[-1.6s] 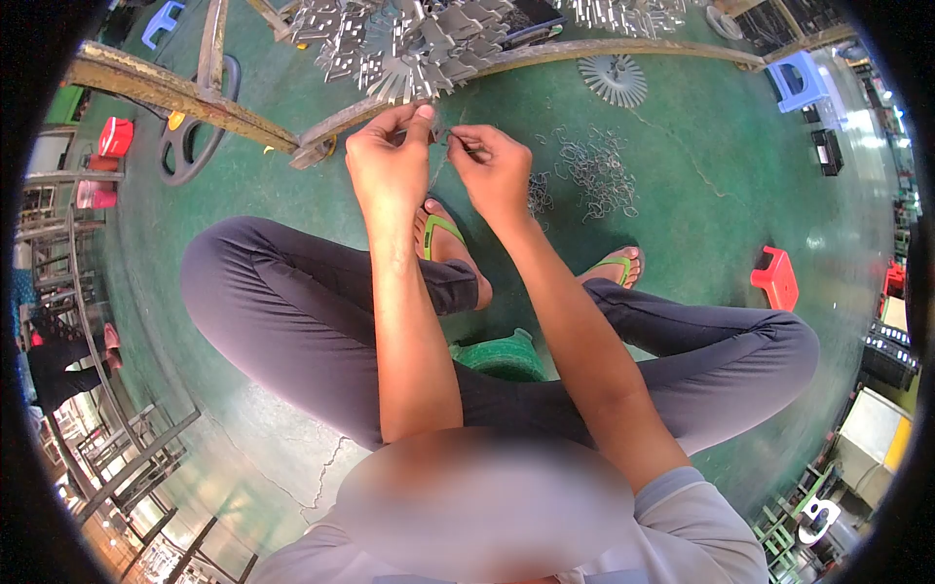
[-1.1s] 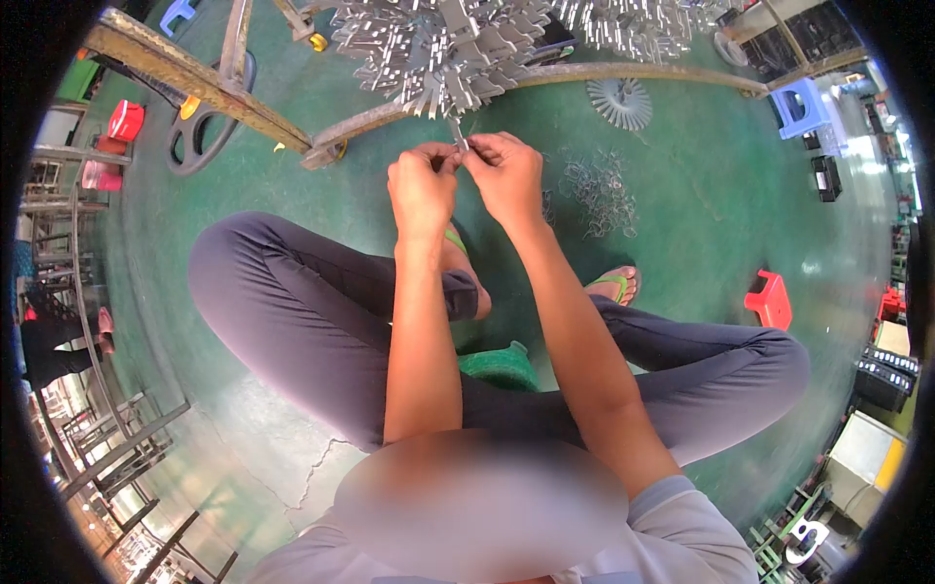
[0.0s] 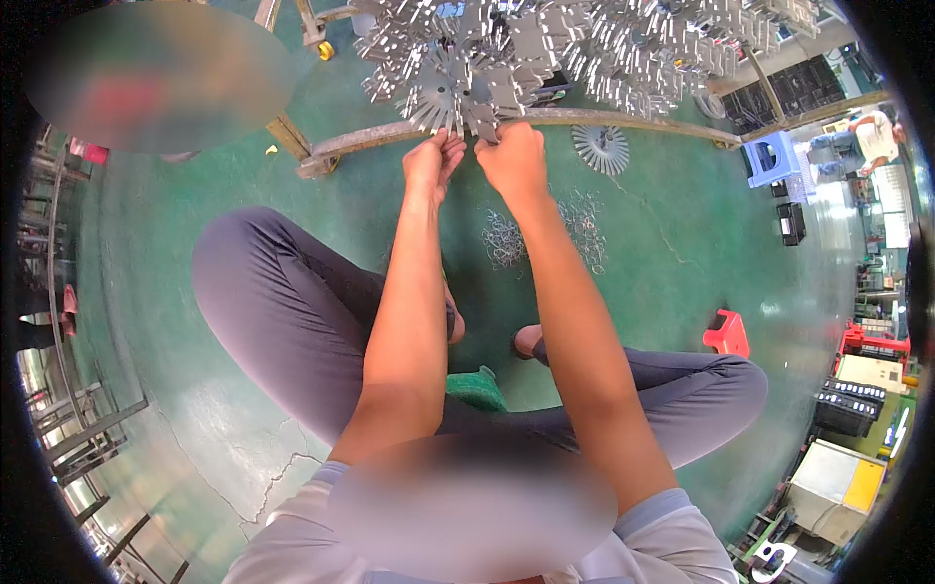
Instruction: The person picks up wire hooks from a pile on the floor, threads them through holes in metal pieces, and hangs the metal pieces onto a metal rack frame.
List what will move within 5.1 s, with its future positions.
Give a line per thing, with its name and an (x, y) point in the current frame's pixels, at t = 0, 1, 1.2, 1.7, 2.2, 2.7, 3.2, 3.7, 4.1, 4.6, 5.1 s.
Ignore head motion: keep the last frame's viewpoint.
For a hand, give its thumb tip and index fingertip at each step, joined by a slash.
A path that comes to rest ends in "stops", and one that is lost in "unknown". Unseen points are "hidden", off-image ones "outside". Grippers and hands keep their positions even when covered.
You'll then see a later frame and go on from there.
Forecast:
hanging rack of metal plates: (456, 61) (484, 103) (479, 107) (472, 110) (486, 75) (498, 34) (491, 39) (493, 34) (467, 32) (467, 32) (478, 11)
flat notched metal plate: (486, 128) (513, 142) (512, 142) (513, 143) (521, 139) hidden hidden hidden hidden hidden hidden
flat notched metal plate: hidden hidden hidden hidden hidden hidden hidden (491, 151) (498, 188) (457, 175) (467, 134)
left hand: (441, 130)/(450, 133) (475, 139)/(480, 142) (477, 140)/(481, 141) (480, 140)/(486, 141) (478, 141)/(486, 142) (474, 139)/(481, 139) (475, 140)/(485, 141) (473, 143)/(486, 145) (453, 147)/(462, 162) (453, 152)/(447, 147) (467, 123)/(453, 120)
right hand: (481, 140)/(495, 146) (504, 152)/(510, 159) (506, 152)/(507, 159) (506, 153)/(506, 158) (520, 157)/(544, 144) (561, 125)/(569, 105) (515, 152)/(526, 140) (501, 157)/(507, 154) (489, 189)/(502, 187) (456, 182)/(468, 169) (468, 143)/(479, 138)

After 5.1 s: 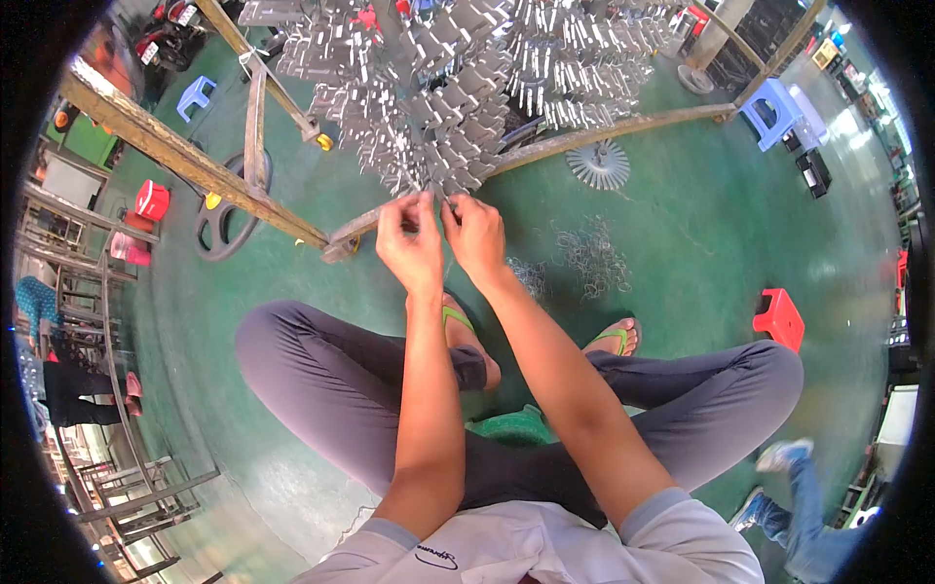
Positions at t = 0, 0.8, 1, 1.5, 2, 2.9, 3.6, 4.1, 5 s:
hanging rack of metal plates: (409, 91) (428, 188) (397, 196) hidden hidden (420, 173) (415, 173) (428, 175) (430, 161)
flat notched metal plate: (437, 201) (456, 208) (447, 210) (438, 214) (443, 215) (436, 228) (435, 225) (453, 215) (459, 218)
small wire hook: hidden hidden hidden hidden (552, 264) (450, 228) (452, 226) (460, 227) (466, 238)
left hand: (429, 195)/(418, 195) (455, 199)/(444, 197) (445, 196)/(432, 197) (436, 197)/(421, 203) (441, 198)/(427, 203) (427, 213)/(421, 221) (422, 211)/(420, 221) (428, 206)/(431, 215) (464, 239)/(462, 239)
right hand: (444, 207)/(454, 200) (538, 296)/(532, 286) (549, 293)/(545, 283) (548, 294)/(553, 292) (550, 267)/(551, 263) (454, 238)/(460, 234) (453, 232)/(455, 233) (454, 223)/(459, 220) (490, 236)/(494, 235)

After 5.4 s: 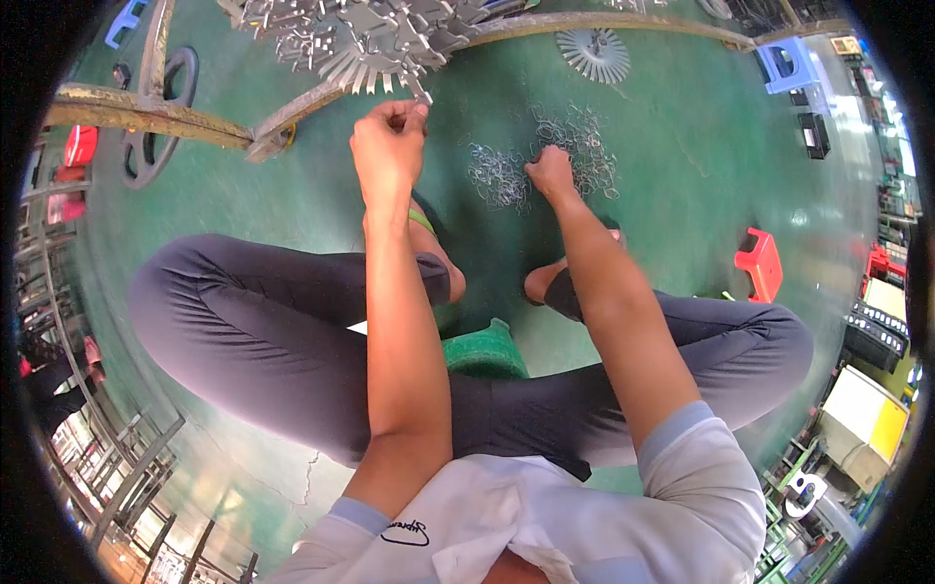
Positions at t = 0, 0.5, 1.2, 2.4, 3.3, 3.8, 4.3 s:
hanging rack of metal plates: (365, 38) (365, 38) (365, 38) (365, 38) (365, 38) outside outside
small wire hook: hidden hidden hidden (519, 157) (471, 107) (344, 75) (343, 67)
left hand: (421, 108)/(414, 111) (422, 103)/(420, 108) (419, 98)/(418, 106) (419, 102)/(415, 104) (458, 113)/(461, 109) (338, 78)/(341, 70) (328, 74)/(337, 72)
right hand: (529, 163)/(536, 163) (531, 164)/(531, 163) (527, 158)/(531, 157) (521, 160)/(518, 156) (479, 130)/(479, 123) outside outside

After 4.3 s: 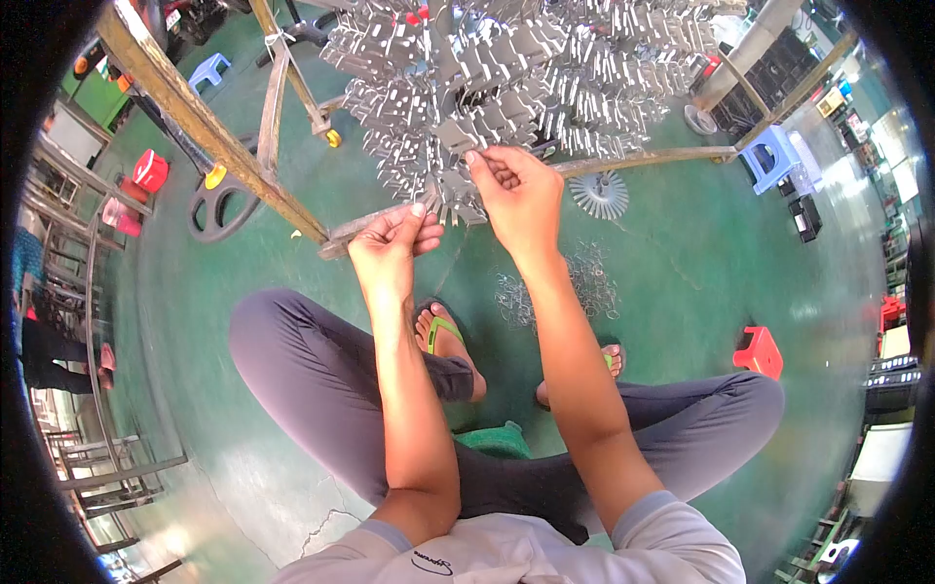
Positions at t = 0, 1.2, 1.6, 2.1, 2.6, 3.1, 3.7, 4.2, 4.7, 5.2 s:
hanging rack of metal plates: (438, 99) (465, 25) stops
flat notched metal plate: hidden hidden hidden hidden (495, 255) (495, 255) (495, 255) (495, 255) (495, 255) (478, 239)
small wire hook: (427, 204) (471, 40) (465, 43) (470, 50) (473, 43) (495, 37) (493, 41) (487, 30) hidden hidden
left hand: (419, 207)/(421, 207) (459, 49)/(454, 40) (449, 50)/(451, 40) (458, 65)/(454, 46) (470, 59)/(460, 48) (492, 46)/(480, 42) (489, 57)/(478, 49) (478, 48)/(471, 37) (481, 57)/(474, 54) (469, 55)/(456, 51)
right hand: (471, 160)/(482, 155) (482, 214)/(505, 218) (483, 208)/(503, 213) (484, 120)/(496, 107) (536, 101)/(550, 91) (529, 117)/(546, 103) outside outside/(567, 20) (512, 194)/(523, 168) (470, 245)/(484, 244)

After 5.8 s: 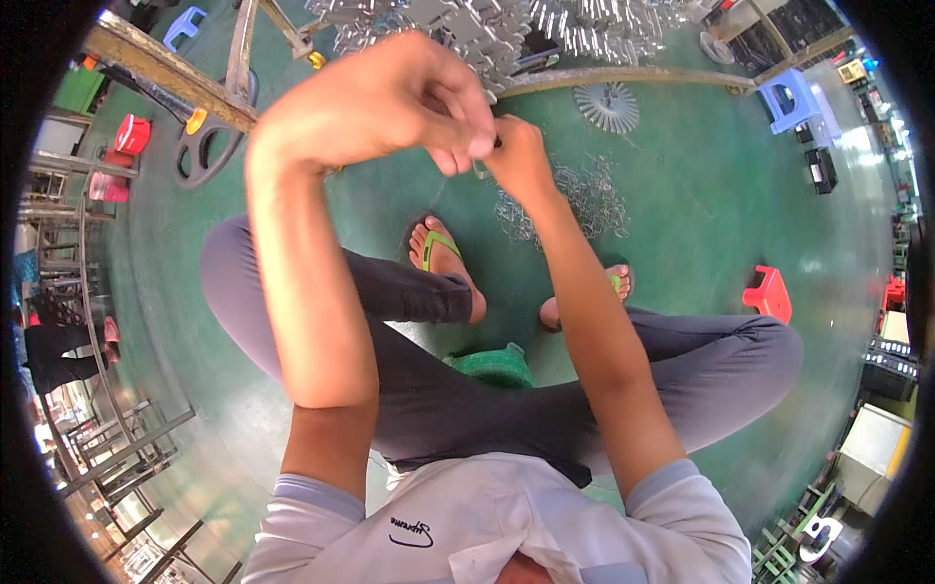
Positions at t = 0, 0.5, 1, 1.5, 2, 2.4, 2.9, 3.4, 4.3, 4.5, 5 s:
hanging rack of metal plates: (438, 29) (438, 29) (438, 29) (438, 29) (403, 59) (418, 73) (433, 93) (435, 93) outside outside outside
flat notched metal plate: (482, 164) (514, 121) (491, 127) (452, 135) (463, 123) (451, 123) (464, 133) (458, 135) hidden hidden hidden
left hand: (482, 151)/(481, 137) (551, 184)/(553, 175) (499, 154)/(497, 158) (464, 157)/(461, 162) (413, 111)/(413, 114) (434, 121)/(436, 125) (461, 124)/(463, 135) (461, 126)/(461, 136) (474, 125)/(470, 136) (472, 124)/(470, 137) (467, 119)/(466, 133)
right hand: (471, 141)/(483, 135) (494, 133)/(515, 124) (492, 139)/(510, 140) (466, 149)/(481, 148) (474, 137)/(487, 134) (463, 135)/(477, 136) (488, 136)/(498, 138) (485, 140)/(493, 140) (499, 97)/(524, 98) (493, 76)/(511, 75) (499, 32)/(524, 24)

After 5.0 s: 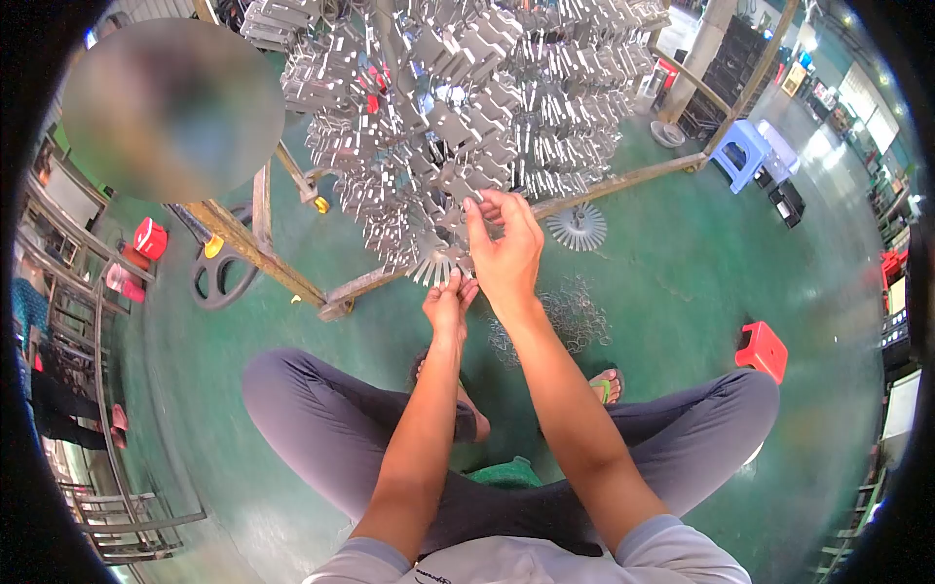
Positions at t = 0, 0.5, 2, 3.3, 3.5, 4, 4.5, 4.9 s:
hanging rack of metal plates: (409, 134) (424, 140) (430, 245) stops
small wire hook: hidden hidden hidden hidden hidden (542, 328) (436, 292) (436, 292)
left hand: (454, 269)/(455, 280) (459, 269)/(464, 284) (428, 202)/(430, 198) (436, 279)/(423, 272) (435, 278)/(423, 272) (429, 285)/(422, 277) (416, 288)/(410, 281) (417, 288)/(411, 283)
right hand: (467, 209)/(484, 198) (469, 204)/(490, 184) (501, 216)/(503, 216) (457, 305)/(463, 299) (536, 330)/(539, 330) (535, 331)/(544, 331) (439, 302)/(443, 293) (437, 303)/(442, 296)

